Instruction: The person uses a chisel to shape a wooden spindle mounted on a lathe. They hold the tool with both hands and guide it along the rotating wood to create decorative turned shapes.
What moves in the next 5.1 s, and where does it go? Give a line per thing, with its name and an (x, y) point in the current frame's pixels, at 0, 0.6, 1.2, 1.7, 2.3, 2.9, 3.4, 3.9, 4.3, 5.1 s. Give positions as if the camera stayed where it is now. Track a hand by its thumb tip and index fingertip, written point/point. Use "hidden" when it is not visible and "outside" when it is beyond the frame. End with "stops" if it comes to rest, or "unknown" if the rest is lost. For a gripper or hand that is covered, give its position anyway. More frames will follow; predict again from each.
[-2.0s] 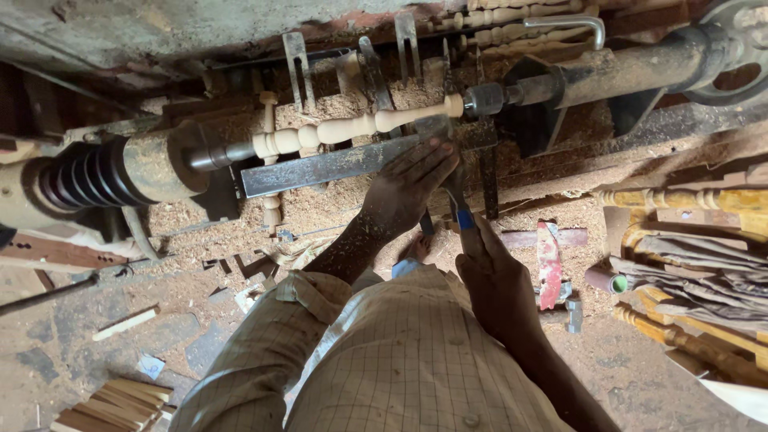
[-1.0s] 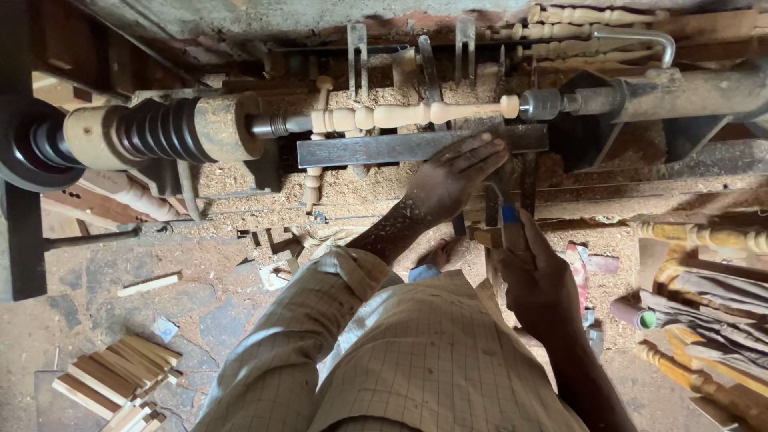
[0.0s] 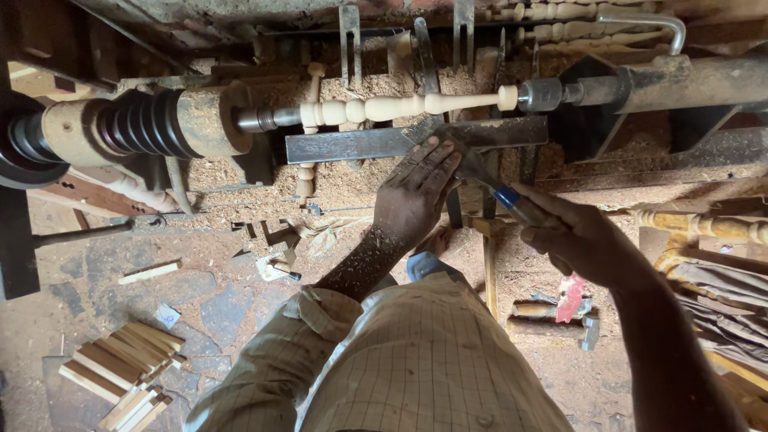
wide chisel with blue-banded wooden handle: (493, 186) (541, 235) (545, 153) stops
long flat steel chisel: (437, 118) (437, 118) (437, 118) (448, 147) (459, 248) (409, 268) (385, 281) (360, 275) (356, 272) (391, 288)
left hand: (460, 183)/(457, 156) (430, 120)/(420, 99) (460, 103)/(453, 99) (426, 116)/(424, 110) (399, 123)/(404, 101) (407, 194)/(419, 157) (417, 184)/(433, 150) (417, 167)/(439, 142) (418, 167)/(438, 142) (424, 176)/(441, 145)
right hand: (528, 239)/(518, 184) (567, 275)/(548, 263) (527, 187)/(544, 160) (439, 210)/(456, 199) (446, 350)/(443, 362) (414, 382)/(416, 377) (361, 376)/(404, 347) (321, 362)/(375, 340) (319, 361)/(374, 338) (389, 399)/(428, 366)

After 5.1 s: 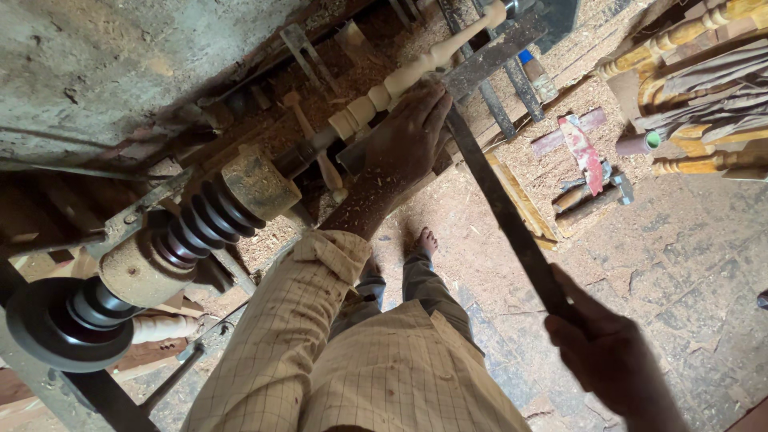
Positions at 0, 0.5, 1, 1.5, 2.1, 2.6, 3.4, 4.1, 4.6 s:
long flat steel chisel: (506, 220) (540, 197) (499, 218) (485, 227) (472, 228) (473, 226) (493, 219) (535, 181) (553, 135)
left hand: (446, 128)/(445, 93) (454, 135)/(441, 98) (445, 135)/(441, 97) (439, 123)/(440, 96) (440, 124)/(443, 95) (443, 124)/(446, 92) (448, 131)/(445, 94) (448, 132)/(439, 92) (445, 118)/(425, 96)
right hand: (546, 321)/(554, 277) (625, 298)/(603, 252) (536, 328)/(546, 282) (500, 331)/(525, 288) (481, 334)/(508, 290) (483, 333)/(511, 290) (522, 328)/(541, 282) (612, 276)/(603, 230) (653, 187)/(622, 154)

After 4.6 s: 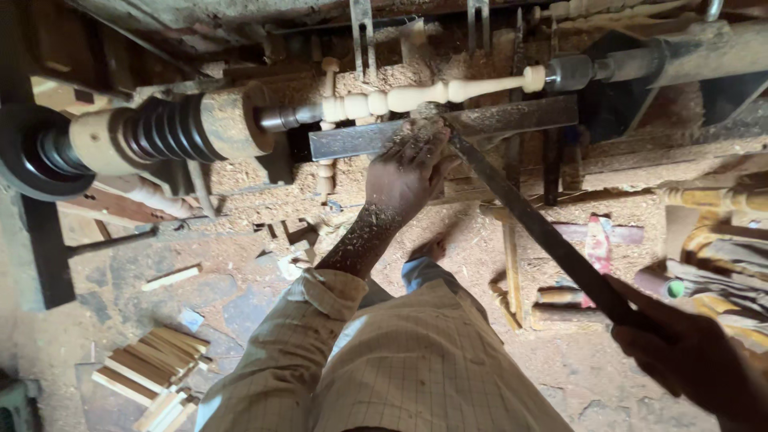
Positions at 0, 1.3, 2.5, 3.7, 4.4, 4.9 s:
long flat steel chisel: (540, 230) (469, 277) (482, 279) (572, 235) (458, 133) (456, 122)
left hand: (455, 157)/(447, 127) (456, 164)/(479, 138) (467, 153)/(489, 133) (409, 105)/(391, 81) (422, 100)/(422, 85) (428, 105)/(431, 98)
right hand: (622, 336)/(616, 287) (472, 405)/(509, 362) (481, 402)/(521, 350) (658, 310)/(641, 272) (467, 204)/(478, 164) (518, 197)/(522, 176)

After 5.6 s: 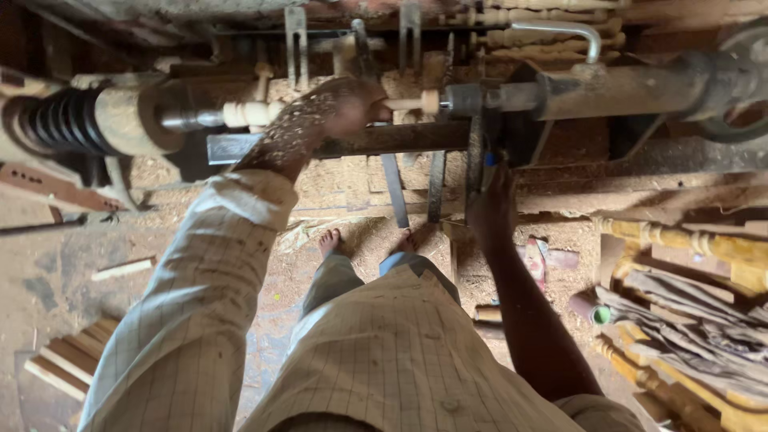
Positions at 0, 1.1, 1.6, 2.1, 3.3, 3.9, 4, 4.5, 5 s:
wide chisel with blue-banded wooden handle: (491, 146) (336, 226) (333, 217) (338, 216) (343, 214) (318, 218) (312, 218) (273, 209) (323, 213)
left hand: (336, 83)/(367, 56) (341, 205)/(347, 186) (341, 203)/(343, 171) (341, 195)/(345, 167) (342, 196)/(347, 166) (326, 189)/(344, 167) (327, 187)/(344, 167) (326, 189)/(333, 162) (331, 183)/(338, 158)
right hand: (479, 182)/(502, 152) (329, 283)/(358, 224) (326, 276)/(355, 217) (330, 275)/(358, 211) (346, 279)/(370, 215) (294, 280)/(338, 218) (282, 279)/(331, 217) (224, 262)/(280, 199) (307, 286)/(340, 196)

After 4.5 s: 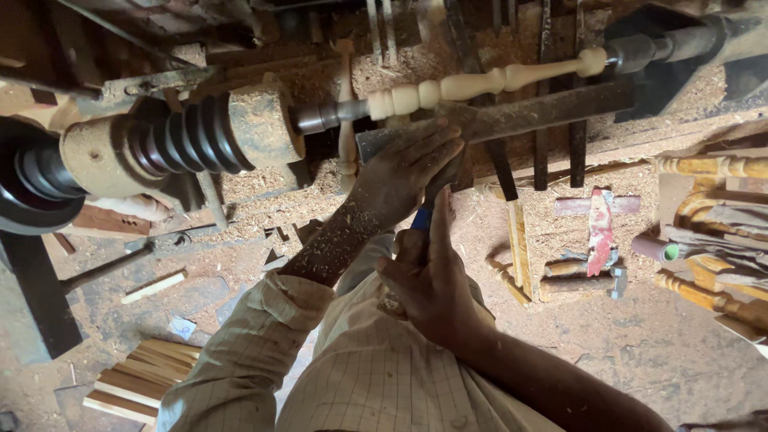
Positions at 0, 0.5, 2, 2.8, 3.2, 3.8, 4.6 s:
wide chisel with blue-banded wooden handle: (428, 202) (482, 198) (560, 247) (585, 106) (612, 211) (554, 177) (531, 190)
left hand: (448, 171)/(459, 141) (457, 165)/(472, 136) (446, 92)/(453, 63) (476, 83)/(462, 79) (473, 59)/(462, 67) (518, 150)/(535, 124) (501, 153)/(525, 125)
right hand: (383, 266)/(442, 190) (485, 278)/(489, 177) (572, 312)/(568, 262) (576, 117)/(576, 94) (602, 258)/(618, 205) (563, 217)/(559, 166) (532, 223)/(538, 174)

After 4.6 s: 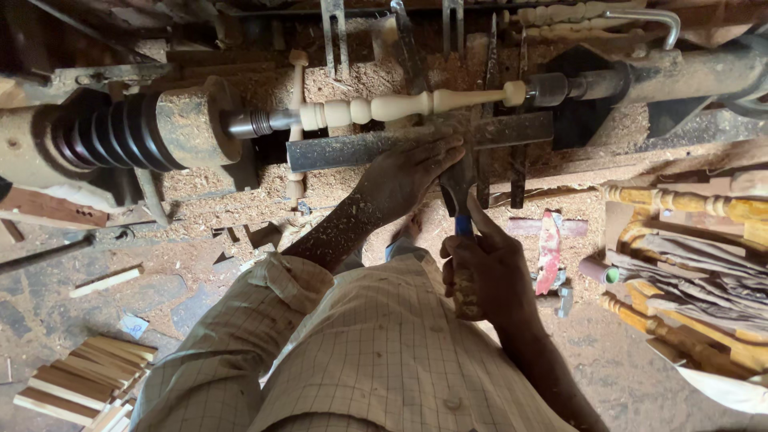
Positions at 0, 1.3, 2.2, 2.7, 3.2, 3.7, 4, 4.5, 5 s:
wide chisel with blue-banded wooden handle: (461, 209) (478, 202) (474, 201) (488, 196) (489, 195) (501, 195) (509, 196) (536, 174) (538, 135)
left hand: (439, 172)/(461, 147) (451, 180)/(466, 152) (434, 176)/(454, 145) (455, 159)/(481, 137) (457, 165)/(481, 136) (474, 157)/(493, 139) (476, 147)/(506, 137) (487, 113)/(492, 107) (411, 104)/(422, 104)
right hand: (454, 241)/(467, 194) (480, 244)/(486, 192) (487, 241)/(480, 183) (492, 236)/(496, 179) (497, 235)/(497, 180) (509, 233)/(507, 181) (523, 237)/(517, 189) (528, 196)/(539, 165) (517, 173)/(524, 144)

